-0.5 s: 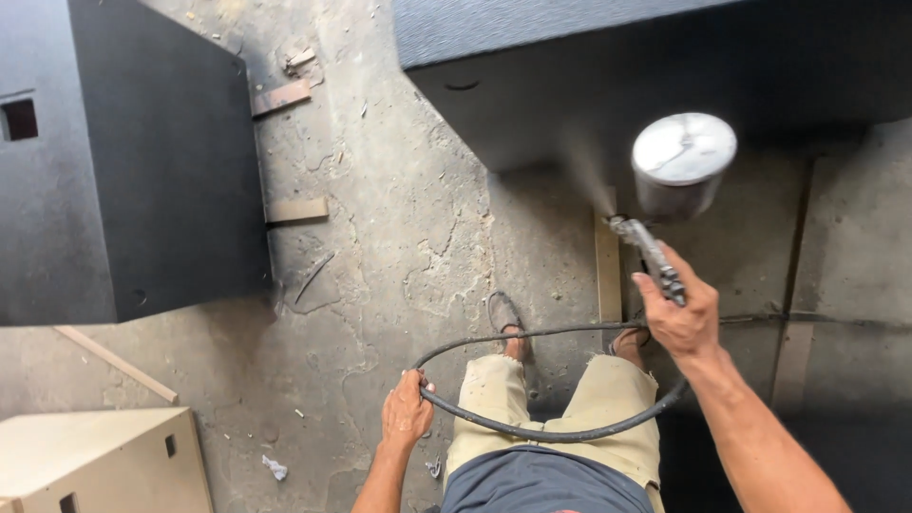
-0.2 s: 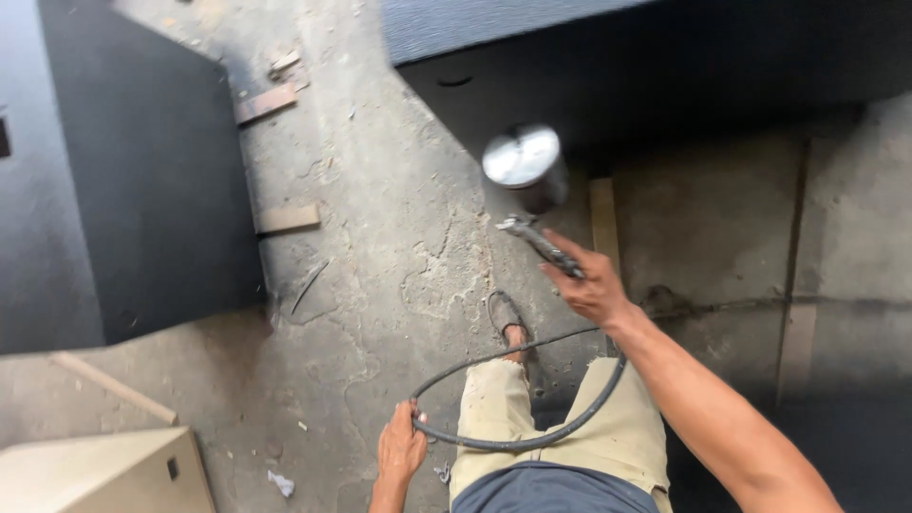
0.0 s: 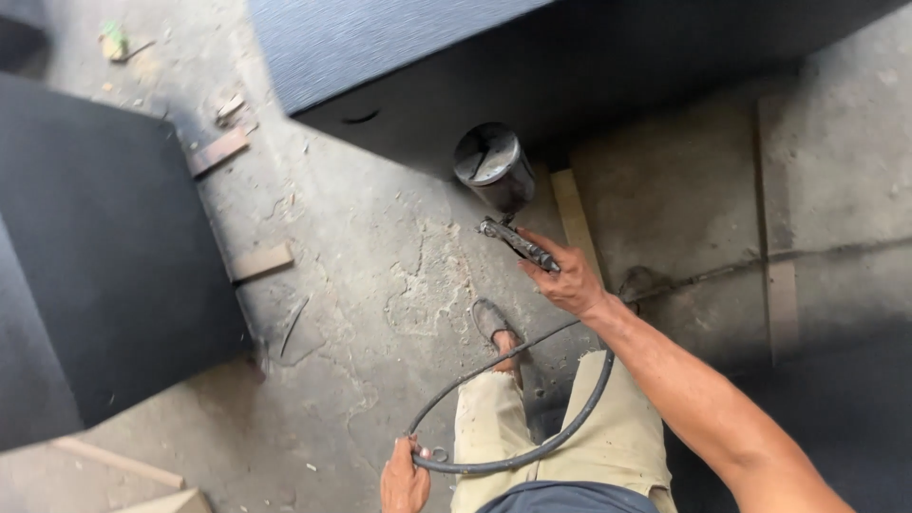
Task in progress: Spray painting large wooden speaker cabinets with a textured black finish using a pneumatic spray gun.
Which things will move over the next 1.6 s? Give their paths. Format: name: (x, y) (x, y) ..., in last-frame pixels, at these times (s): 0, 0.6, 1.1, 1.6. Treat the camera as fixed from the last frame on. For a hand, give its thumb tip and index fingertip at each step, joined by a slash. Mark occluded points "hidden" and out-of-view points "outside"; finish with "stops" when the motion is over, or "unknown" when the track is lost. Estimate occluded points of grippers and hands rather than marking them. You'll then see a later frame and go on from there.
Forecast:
metal spray gun with paint cup: (502, 208) (854, 130) outside outside
black air hose: (530, 456) (660, 405) (732, 348) (758, 318)
left hand: (423, 450)/(416, 457) (516, 391)/(489, 395) (559, 346)/(535, 348) (589, 369)/(558, 377)
right hand: (521, 265)/(520, 234) (811, 198)/(835, 176) outside outside

